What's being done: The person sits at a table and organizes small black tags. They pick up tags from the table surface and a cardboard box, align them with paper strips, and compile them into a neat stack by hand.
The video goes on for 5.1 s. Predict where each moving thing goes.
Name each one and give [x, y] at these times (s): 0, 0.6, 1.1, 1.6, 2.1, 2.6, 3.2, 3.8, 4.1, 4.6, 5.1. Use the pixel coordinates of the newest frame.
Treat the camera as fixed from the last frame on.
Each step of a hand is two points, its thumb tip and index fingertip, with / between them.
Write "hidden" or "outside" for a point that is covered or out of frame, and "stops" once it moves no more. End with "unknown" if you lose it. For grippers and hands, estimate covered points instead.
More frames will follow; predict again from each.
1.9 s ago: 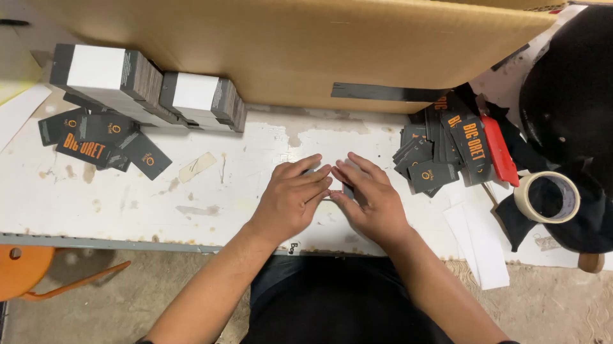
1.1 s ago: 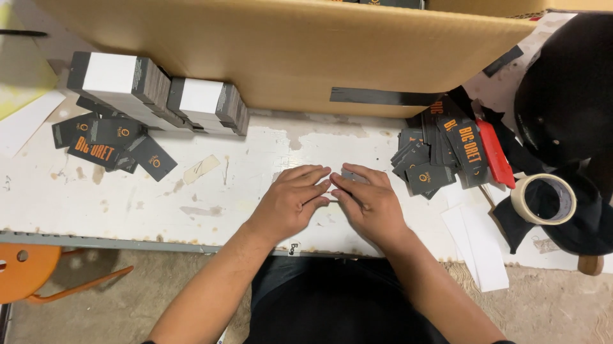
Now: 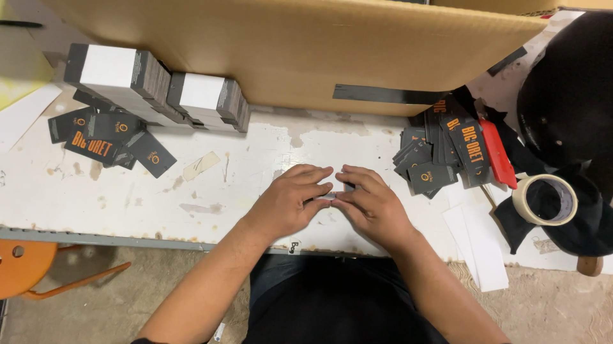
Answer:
left hand: [331, 201]/[334, 189] [324, 203]/[328, 195] [326, 203]/[329, 198] [327, 199]/[329, 196] [333, 225]/[332, 192] [337, 205]/[332, 197] [334, 203]/[336, 194] [332, 201]/[331, 195] [332, 198]/[332, 195] stops
right hand: [335, 199]/[336, 195] [337, 210]/[337, 213] [336, 210]/[339, 219] [335, 212]/[338, 218] [338, 206]/[338, 210] [337, 208]/[345, 190] [335, 204]/[339, 189] [334, 197]/[338, 190] [337, 196]/[337, 191] [333, 202]/[336, 192] [337, 195]/[336, 187]

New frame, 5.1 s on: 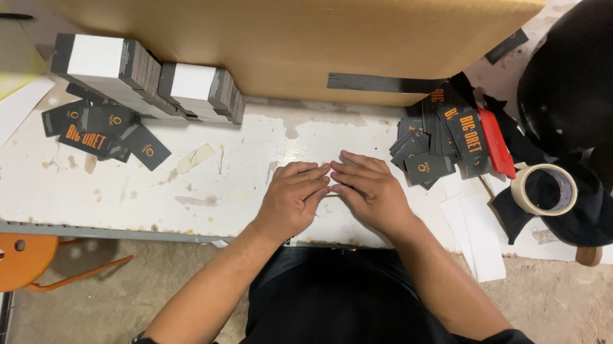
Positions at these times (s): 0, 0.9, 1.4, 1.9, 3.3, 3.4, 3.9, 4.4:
small piece of clear tape: hidden hidden hidden hidden [393, 199] [394, 200] [386, 189] [334, 174]
left hand: [328, 185]/[330, 186] [325, 193]/[331, 183] [327, 186]/[330, 184] [325, 179]/[327, 178] [326, 175]/[329, 174] [327, 175]/[330, 174] [326, 175]/[328, 174] [322, 175]/[323, 175]
right hand: [333, 186]/[332, 177] [331, 186]/[330, 179] [334, 183]/[332, 179] [407, 183]/[403, 178] [404, 200]/[403, 200] [405, 200]/[404, 199] [398, 191]/[402, 186] [342, 173]/[342, 170]

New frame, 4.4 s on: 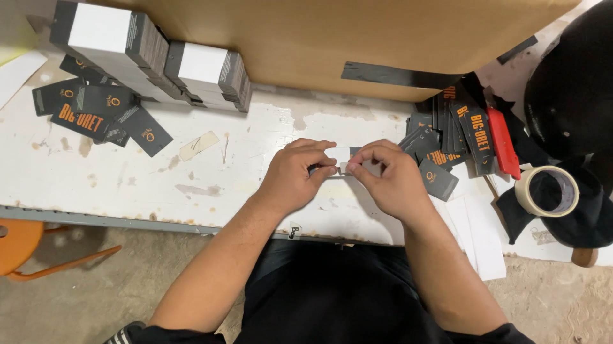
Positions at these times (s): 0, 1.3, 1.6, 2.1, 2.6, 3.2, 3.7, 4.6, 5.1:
stack of black tags with white paper band: [336, 161] [335, 164] [336, 164] [336, 165] [335, 165] [341, 168] [345, 180] [345, 178] [344, 184]
left hand: [332, 167]/[333, 167] [334, 171]/[331, 164] [337, 172]/[332, 158] [337, 172]/[333, 159] [330, 180]/[333, 159] [330, 172]/[331, 142] [336, 175]/[328, 112] [348, 205]/[325, 140] [351, 192]/[334, 152]
right hand: [352, 166]/[352, 163] [338, 167]/[348, 157] [337, 163]/[348, 157] [349, 155]/[352, 149] [339, 180]/[339, 161] [347, 176]/[350, 151] [348, 241]/[349, 135] [322, 215]/[358, 134] [325, 216]/[350, 144]

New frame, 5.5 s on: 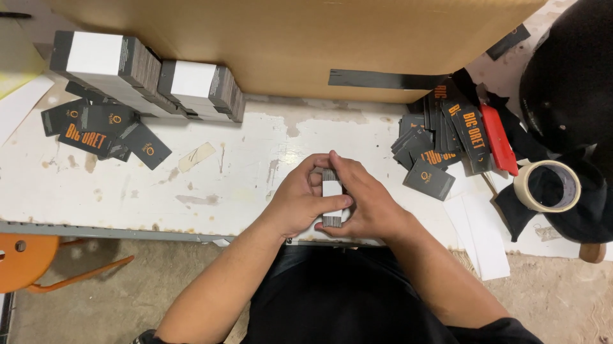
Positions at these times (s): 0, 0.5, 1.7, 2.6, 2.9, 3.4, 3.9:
stack of black tags with white paper band: [331, 196] [317, 181] [328, 171] [328, 171] [327, 161] [321, 154] [326, 157]
left hand: [350, 201]/[337, 159] [330, 178]/[312, 161] [330, 186]/[328, 161] [326, 185]/[316, 149] [316, 172]/[322, 155] [307, 166]/[304, 139] [305, 173]/[312, 142]
right hand: [317, 227]/[331, 151] [314, 208]/[334, 177] [337, 185]/[338, 167] [334, 181]/[340, 158] [337, 170]/[343, 143] stops

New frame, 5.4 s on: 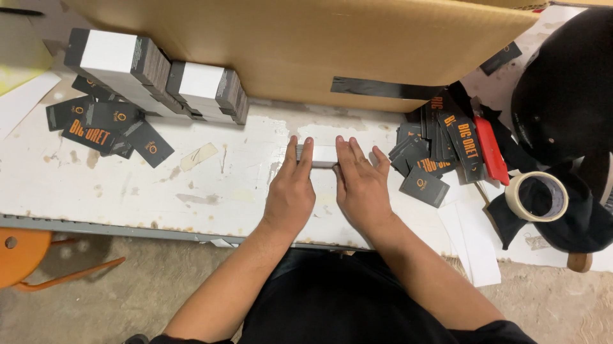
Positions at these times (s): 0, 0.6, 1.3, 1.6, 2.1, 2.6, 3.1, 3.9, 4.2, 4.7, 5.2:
stack of black tags with white paper band: [323, 155] [324, 161] [323, 161] [323, 160] [321, 161] [294, 135] [195, 79] stops
left hand: [302, 170]/[307, 142] [321, 178]/[310, 141] [310, 179]/[307, 147] [312, 175]/[307, 147] [307, 175]/[308, 145] [274, 148]/[259, 125] [163, 100]/[141, 88] [177, 105]/[153, 95] [188, 109]/[158, 99] [218, 120]/[208, 120] [226, 121]/[211, 122]
right hand: [337, 166]/[337, 141] [322, 188]/[342, 146] [336, 182]/[342, 131] [338, 180]/[341, 132] [335, 180]/[336, 138] [308, 159]/[329, 141] [216, 110]/[237, 86] [208, 104]/[225, 78] [227, 111]/[238, 83] [234, 119]/[244, 121] [240, 129]/[250, 123]

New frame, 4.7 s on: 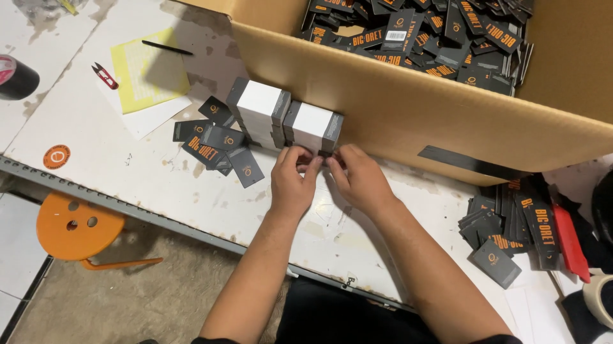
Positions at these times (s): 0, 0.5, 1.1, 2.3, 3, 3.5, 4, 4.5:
black tag with orange print: [494, 263] [494, 263] [493, 256] [438, 206] [438, 212] [439, 216] [418, 184] [423, 182]
black tag with orange print: hidden hidden hidden [514, 242] [497, 234] [480, 231] [449, 202] [447, 204]
black tag with orange print: hidden hidden hidden hidden hidden hidden [487, 235] [507, 234]
left hand: [319, 159]/[310, 158] [324, 161]/[311, 160] [445, 250]/[443, 244] [454, 205]/[462, 206] [450, 214]/[458, 207] [467, 231]/[471, 216] [444, 202]/[450, 186] [443, 214]/[451, 185]
right hand: [330, 160]/[336, 163] [335, 170]/[342, 166] [494, 267]/[520, 254] [505, 249]/[507, 242] [486, 252]/[488, 243] [486, 251]/[492, 240] [477, 242]/[502, 237] [519, 244]/[518, 239]

